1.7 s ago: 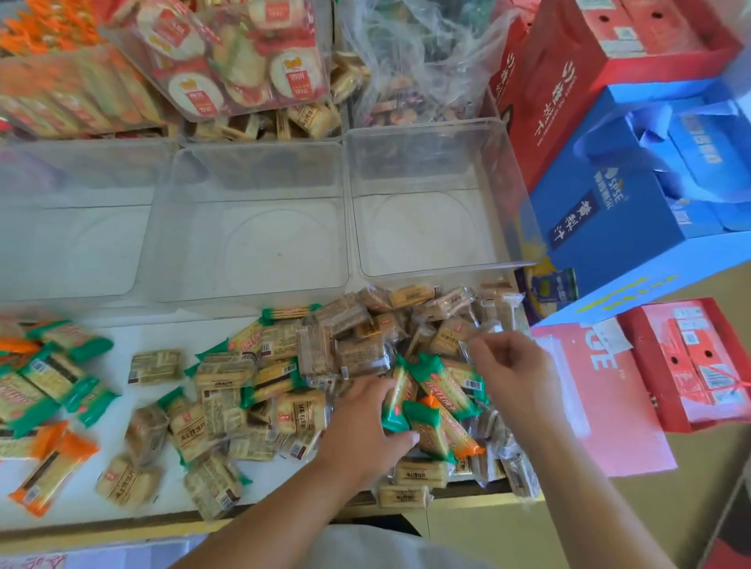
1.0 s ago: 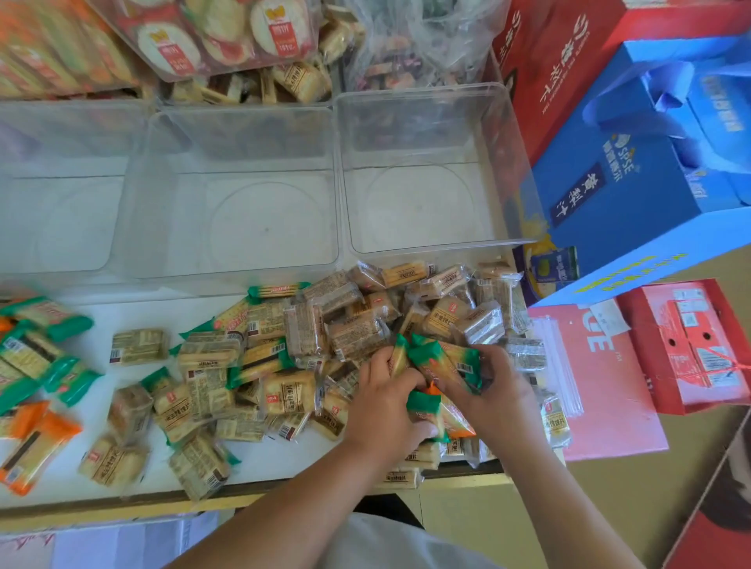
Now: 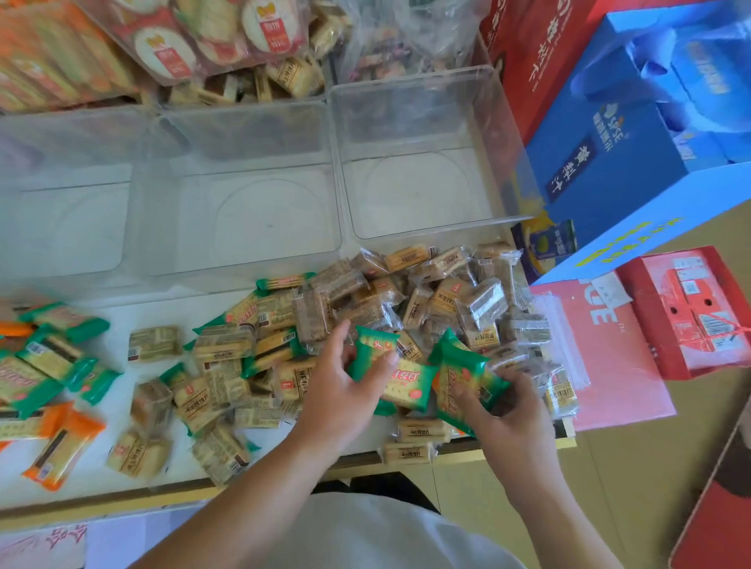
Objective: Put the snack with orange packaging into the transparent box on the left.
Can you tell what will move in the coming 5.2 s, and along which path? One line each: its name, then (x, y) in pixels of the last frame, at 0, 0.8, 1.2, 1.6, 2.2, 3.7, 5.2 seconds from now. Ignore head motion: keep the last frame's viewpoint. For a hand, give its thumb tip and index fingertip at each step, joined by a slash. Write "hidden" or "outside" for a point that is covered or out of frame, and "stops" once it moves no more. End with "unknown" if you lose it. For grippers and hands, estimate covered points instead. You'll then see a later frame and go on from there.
orange-wrapped cracker pack: hidden (440, 387) (441, 388) (478, 362) (375, 397) outside outside
bunch of green cracker packs: (393, 373) (353, 424) (347, 450) (359, 443) (357, 450) outside hidden
clear-wrapped brown biscuit pack: (138, 454) (138, 454) (138, 454) (138, 454) (138, 454) hidden (17, 480)
left hand: (395, 356)/(361, 318) (354, 399)/(343, 390) (349, 423)/(333, 414) (365, 424)/(343, 406) (370, 424)/(334, 367) outside (93, 435)/(97, 407)
right hand: (456, 389)/(480, 381) (438, 430)/(430, 409) (419, 443)/(440, 397) (479, 380)/(500, 382) (377, 408)/(373, 381) outside (113, 396)/(104, 397)

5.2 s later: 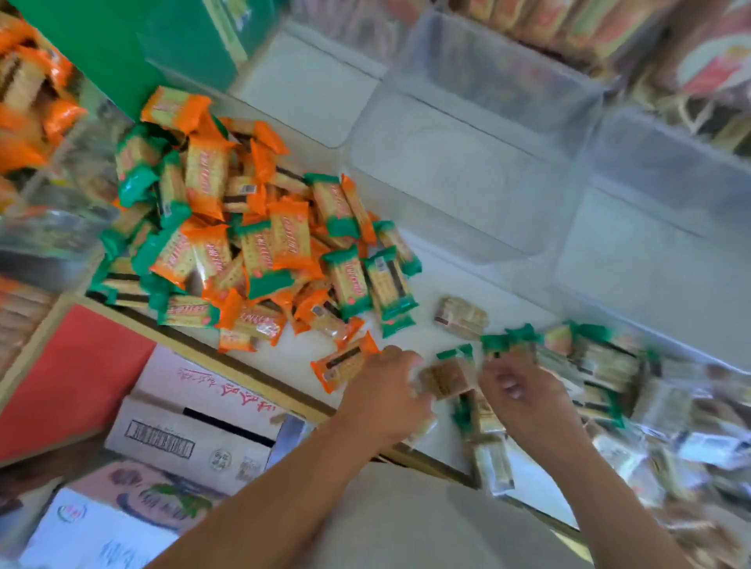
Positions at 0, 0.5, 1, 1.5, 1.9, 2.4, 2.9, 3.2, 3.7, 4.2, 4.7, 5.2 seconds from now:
pair of green cracker packs: hidden hidden hidden (493, 358) (493, 358) (493, 358) (512, 342) (514, 340) (511, 309) (303, 333) (295, 335) (290, 345)
green-wrapped cracker pack: (557, 342) (557, 342) (557, 342) (557, 342) (557, 342) (581, 341) (609, 339) (614, 367) (628, 364) (397, 334) (356, 344) (352, 344)
clear-wrapped brown biscuit pack: (420, 422) (415, 419) (413, 410) (404, 409) (398, 408) stops
clear-wrapped dark biscuit pack: (448, 377) (448, 377) (448, 377) (449, 352) (438, 353) (424, 353) (411, 354) stops
clear-wrapped brown biscuit pack: hidden (563, 376) (549, 369) (577, 388) (619, 370) hidden hidden hidden hidden hidden hidden hidden
left hand: (431, 392)/(420, 356) (414, 414)/(398, 385) (426, 425)/(409, 400) (461, 373)/(459, 339) (467, 383)/(474, 352) (459, 379)/(473, 342) (532, 347)/(507, 339) (550, 363)/(504, 320) (534, 332)/(511, 304) (322, 345)/(297, 325) (300, 355)/(252, 321) (397, 423)/(407, 369)
right hand: (481, 377)/(478, 375) (551, 396)/(568, 377) (542, 382)/(549, 346) (596, 391)/(589, 388) (620, 375)/(631, 351) (546, 358)/(530, 321) (628, 350)/(630, 350) (654, 372)/(666, 367) (651, 375)/(669, 369) (408, 337)/(409, 320) (366, 337)/(375, 322) (468, 410)/(470, 408)

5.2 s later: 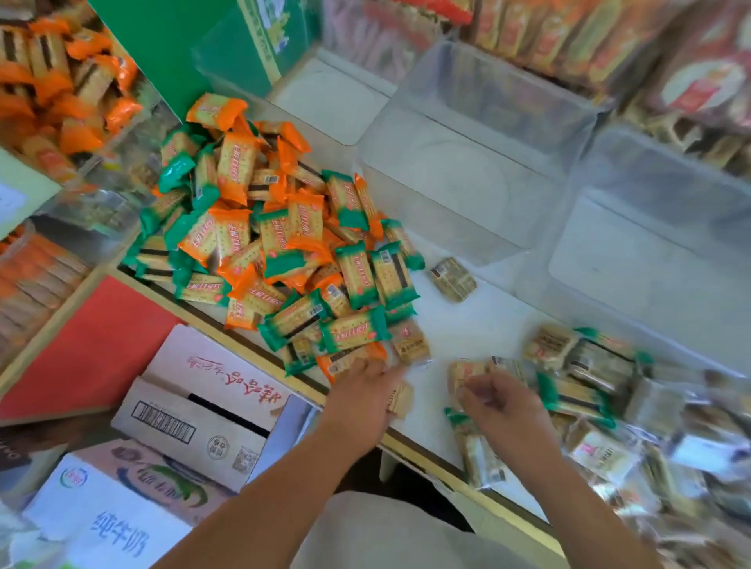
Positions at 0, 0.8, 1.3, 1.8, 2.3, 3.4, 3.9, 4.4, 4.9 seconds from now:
green-wrapped cracker pack: hidden hidden hidden hidden hidden (516, 445) (516, 445) (516, 445) (495, 430)
clear-wrapped brown biscuit pack: (397, 399) (448, 353) (451, 354) (508, 378) (547, 372) outside outside hidden hidden
clear-wrapped dark biscuit pack: (408, 340) (419, 340) (427, 339) (477, 371) (513, 357) outside outside hidden hidden
clear-wrapped biscuit pack with barcode: (514, 386) (503, 372) (558, 391) (587, 439) (606, 448) hidden hidden hidden hidden
left hand: (393, 409)/(405, 357) (448, 370)/(424, 333) (453, 371)/(427, 319) (523, 390)/(489, 366) (558, 387)/(509, 318) outside/(745, 480) outside (668, 567)/(653, 523) (517, 462)/(465, 396)
right hand: (461, 392)/(463, 390) (497, 382)/(513, 376) (546, 397)/(582, 373) (567, 446)/(623, 428) (612, 456)/(653, 440) outside outside outside (585, 493)/(600, 475)

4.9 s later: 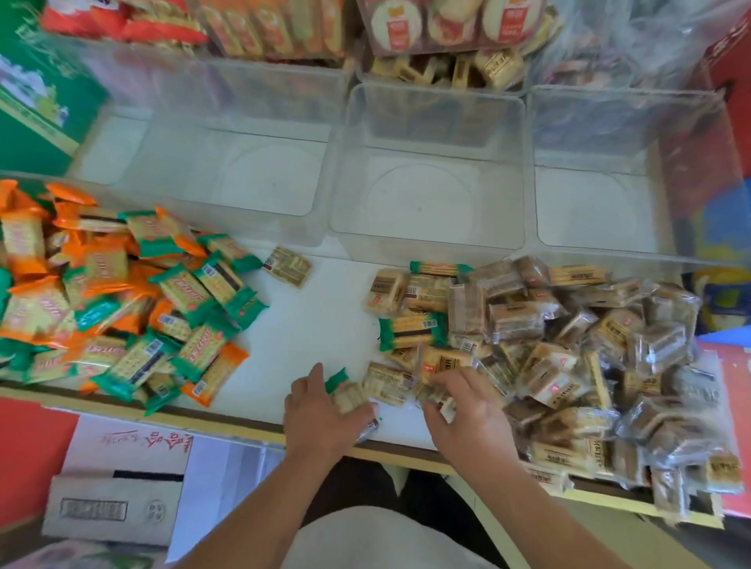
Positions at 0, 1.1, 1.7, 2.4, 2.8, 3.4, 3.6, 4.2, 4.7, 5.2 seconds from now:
green-wrapped cracker pack: (340, 385) (353, 407) (388, 390) (346, 371) (285, 354) (262, 354) stops
green cracker pack with black stripe: (413, 330) (413, 330) (413, 330) (413, 330) (413, 330) (413, 330) (413, 330) (405, 330) (353, 340) (397, 295)
clear-wrapped brown biscuit pack: (356, 408) (461, 443) (476, 418) hidden hidden hidden hidden hidden hidden hidden
clear-wrapped biscuit pack with red logo: (444, 365) (444, 365) (444, 365) (434, 371) (386, 357) (451, 389) (483, 413) (455, 381) hidden hidden
left hand: (372, 405)/(319, 366) (361, 413)/(331, 365) (384, 385)/(369, 364) (339, 356)/(334, 365) (279, 360)/(263, 360) (379, 399)/(366, 350) (395, 422)/(380, 380) (395, 339)/(373, 310) (362, 340)/(347, 358) (391, 296)/(389, 296)
right hand: (425, 406)/(432, 386) (469, 441)/(480, 430) (463, 420)/(465, 403) (440, 401)/(451, 363) (376, 367)/(401, 352) (446, 378)/(464, 368) (479, 407)/(497, 403) (465, 375)/(468, 357) (446, 318)/(455, 283) (449, 305)/(440, 297)

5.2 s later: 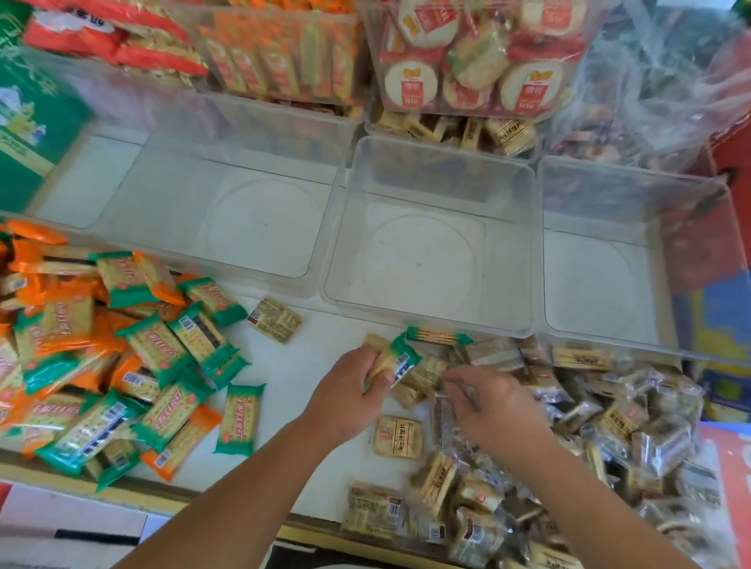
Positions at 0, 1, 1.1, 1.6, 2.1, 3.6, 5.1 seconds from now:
green cracker pack with black stripe: (393, 363) (350, 386) (350, 388) (350, 395) (410, 385) (372, 441) hidden
green-wrapped cracker pack: (438, 337) (409, 363) (408, 353) (388, 350) (440, 403) (375, 504) (130, 415)
clear-wrapped olive biscuit pack: (275, 319) (275, 319) (275, 319) (275, 319) (275, 319) (275, 319) (339, 334)
left hand: (388, 370)/(385, 367) (351, 397)/(337, 416) (353, 393)/(339, 413) (350, 400)/(345, 417) (408, 388)/(404, 396) (372, 437)/(373, 460) (180, 409)/(182, 402)
right hand: (451, 389)/(442, 378) (427, 377)/(408, 358) (432, 383)/(423, 360) (393, 364)/(405, 355) (431, 427)/(441, 360) (468, 439)/(461, 431) (312, 373)/(331, 329)

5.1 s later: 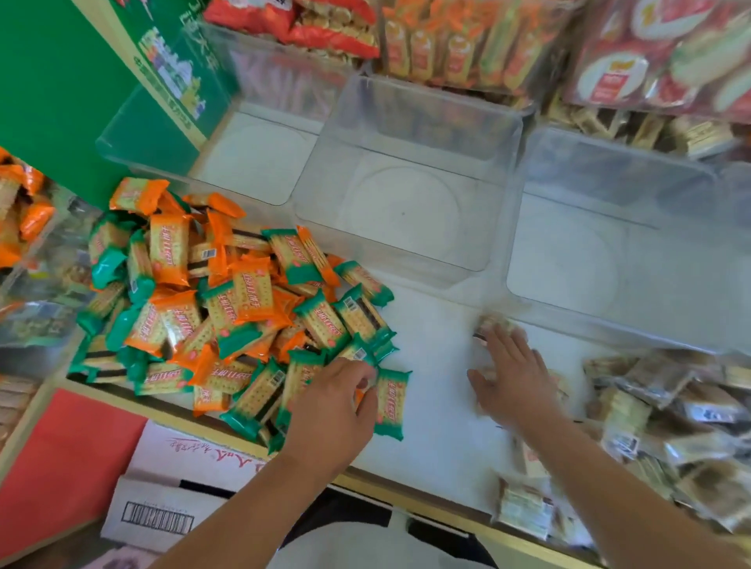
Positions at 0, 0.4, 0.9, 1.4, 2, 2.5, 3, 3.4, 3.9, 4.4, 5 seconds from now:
clear-wrapped olive biscuit pack: (495, 331) (526, 342) stops
clear-wrapped tan biscuit pack: hidden hidden hidden hidden hidden (686, 492) (654, 428) (648, 419) (584, 436) stops
left hand: (372, 390)/(372, 383) (538, 446)/(516, 374) (535, 407)/(501, 350) (708, 471)/(718, 400) (645, 422)/(653, 390) outside/(750, 453) (742, 482)/(731, 420) (739, 459)/(717, 405) (607, 449)/(589, 419) (576, 456)/(538, 392) (541, 413)/(486, 390)
right hand: (473, 367)/(488, 325) (619, 459)/(624, 435) (674, 452)/(677, 426) outside (740, 527)/outside outside outside outside outside (646, 473)/(644, 446) (704, 505)/(699, 485)

